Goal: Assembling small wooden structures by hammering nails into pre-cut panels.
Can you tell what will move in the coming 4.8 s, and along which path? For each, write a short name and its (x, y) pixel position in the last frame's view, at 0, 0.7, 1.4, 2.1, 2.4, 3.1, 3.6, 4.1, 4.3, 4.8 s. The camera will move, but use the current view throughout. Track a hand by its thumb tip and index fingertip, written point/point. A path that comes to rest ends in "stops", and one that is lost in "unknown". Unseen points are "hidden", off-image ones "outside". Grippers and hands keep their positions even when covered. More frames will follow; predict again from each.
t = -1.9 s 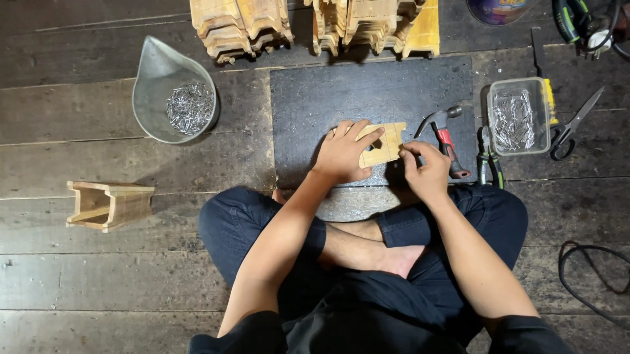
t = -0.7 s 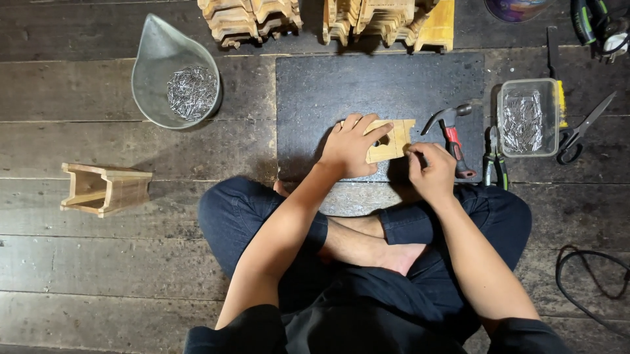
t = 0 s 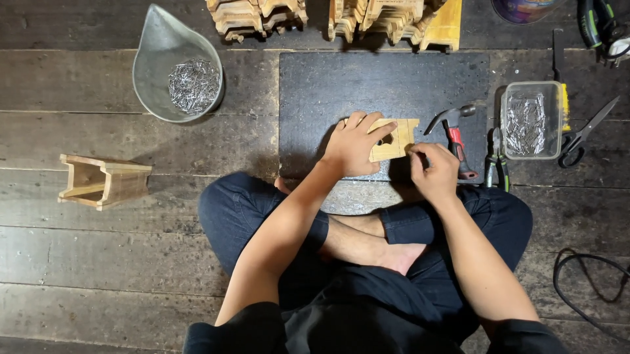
claw hammer with red and black handle: (455, 137) (455, 137) (455, 137) (456, 134) (448, 132) (457, 132) (456, 132) (435, 185) (429, 183) (444, 170)
left hand: (376, 166)/(392, 129) (376, 166)/(393, 129) (390, 161)/(393, 128) (386, 162)/(389, 127) stops
right hand: (414, 151)/(411, 151) (412, 152)/(409, 153) (403, 154)/(402, 142) (449, 139)/(461, 128) (439, 148)/(455, 131) (444, 141)/(449, 131) (446, 144)/(451, 130) (428, 190)/(435, 178) (422, 189)/(428, 173) (429, 179)/(436, 168)

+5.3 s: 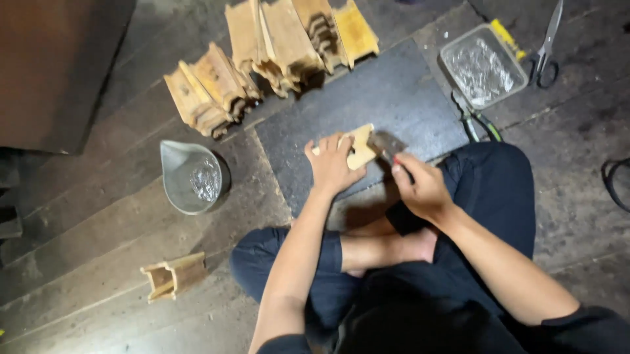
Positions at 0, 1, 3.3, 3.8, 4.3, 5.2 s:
tapered wooden box with keyhole cutout: (350, 149) (346, 147) (372, 158) (372, 158) (370, 151) (317, 150)
claw hammer with red and black handle: (397, 161) (395, 162) (417, 146) (428, 133) (424, 116) (405, 115)
right hand: (391, 164)/(389, 157) (396, 169)/(393, 160) (407, 147)/(405, 139) (417, 139)/(418, 128) (427, 127)/(418, 120) (478, 79)/(483, 77)

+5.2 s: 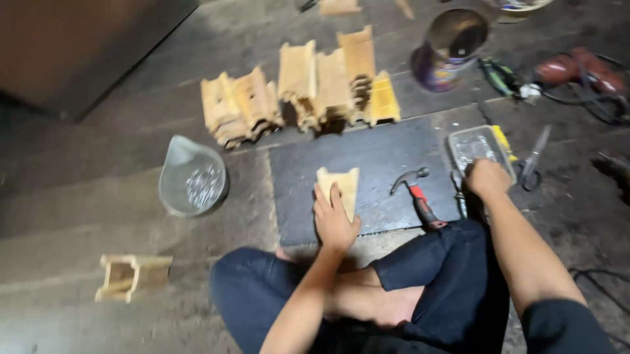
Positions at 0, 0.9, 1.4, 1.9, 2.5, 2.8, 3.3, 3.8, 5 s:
tapered wooden box with keyhole cutout: (338, 194) (335, 196) (319, 205) (328, 201) (325, 201) (327, 198) (332, 193) (339, 183) (322, 192)
left hand: (357, 220)/(334, 185) (354, 203)/(336, 180) (341, 201)/(327, 181) (354, 203)/(341, 194) (350, 204)/(336, 198) (351, 203)/(338, 196) (351, 202)/(341, 196) (360, 209)/(352, 188) (345, 207)/(329, 188)

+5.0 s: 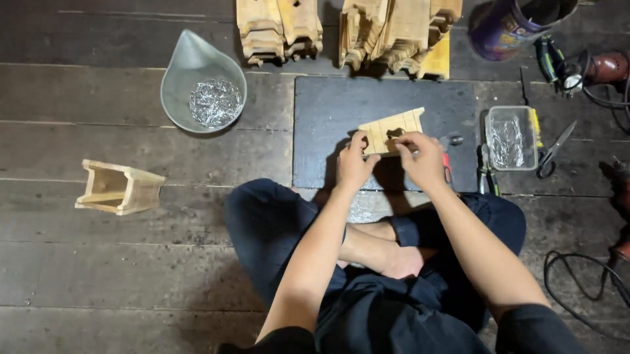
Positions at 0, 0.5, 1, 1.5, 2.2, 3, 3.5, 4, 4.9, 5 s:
tapered wooden box with keyhole cutout: (393, 134) (394, 134) (393, 136) (394, 135) (399, 131) (397, 133) (397, 131) (397, 131) (401, 129) (403, 124)
left hand: (378, 158)/(365, 135) (375, 159)/(366, 150) (371, 154)/(365, 151) (379, 159)/(366, 151) (378, 150)/(368, 137) (379, 152)/(367, 140) (379, 151)/(364, 138) (375, 152)/(366, 140) (386, 151)/(376, 139) (387, 150)/(376, 137)
right hand: (397, 146)/(396, 141) (388, 151)/(381, 150) (384, 157)/(377, 151) (412, 154)/(417, 131) (421, 152)/(421, 150) (420, 153)/(422, 149) (416, 155)/(418, 151) (418, 153)/(421, 150) (422, 148)/(425, 147) (425, 140)/(433, 138)

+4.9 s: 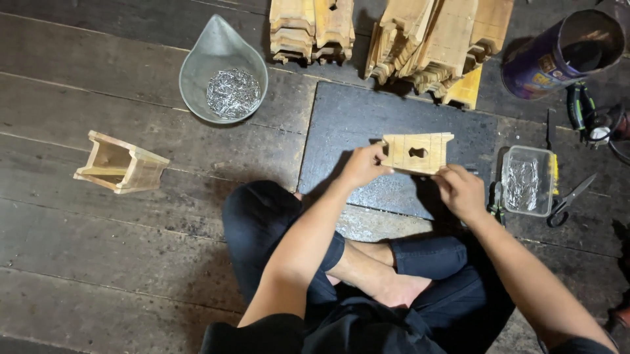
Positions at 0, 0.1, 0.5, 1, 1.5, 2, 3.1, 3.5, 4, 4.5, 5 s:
tapered wooden box with keyhole cutout: (416, 153) (419, 149) (420, 150) (420, 153) (420, 151) (419, 152) (435, 148) stops
left hand: (397, 173)/(389, 160) (398, 173)/(389, 157) (399, 174)/(390, 163) (398, 168)/(388, 151) (383, 129)/(392, 131) (394, 126)/(401, 127) (406, 166)/(400, 155) (408, 167)/(400, 155) (411, 161)/(402, 153) stops
right hand: (434, 176)/(437, 175) (439, 169)/(447, 169) (439, 169)/(448, 163) (431, 178)/(439, 174) (417, 188)/(425, 177) (417, 189)/(424, 176) (454, 175)/(452, 169) (455, 170)/(454, 166) (467, 187)/(474, 177) (460, 222)/(467, 218) (439, 168)/(451, 149)

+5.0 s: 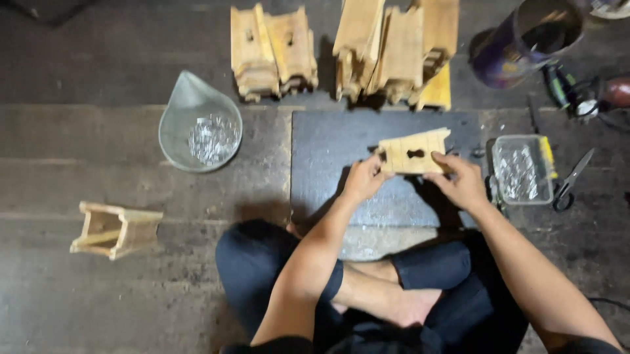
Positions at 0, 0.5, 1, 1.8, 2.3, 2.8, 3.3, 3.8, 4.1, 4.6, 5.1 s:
claw hammer with red and black handle: (458, 175) (458, 175) (458, 175) (458, 175) (469, 168) (452, 178) (435, 182) (425, 176) (425, 177) (421, 181) (429, 184)
right hand: (426, 175)/(433, 155) (424, 174)/(430, 161) (424, 176)/(431, 162) (481, 209)/(465, 185) (466, 190)/(476, 168) (454, 196)/(453, 174) (437, 196)/(438, 178) (433, 194)/(431, 177) (431, 194)/(428, 178) (430, 195)/(425, 184) (431, 194)/(428, 178)

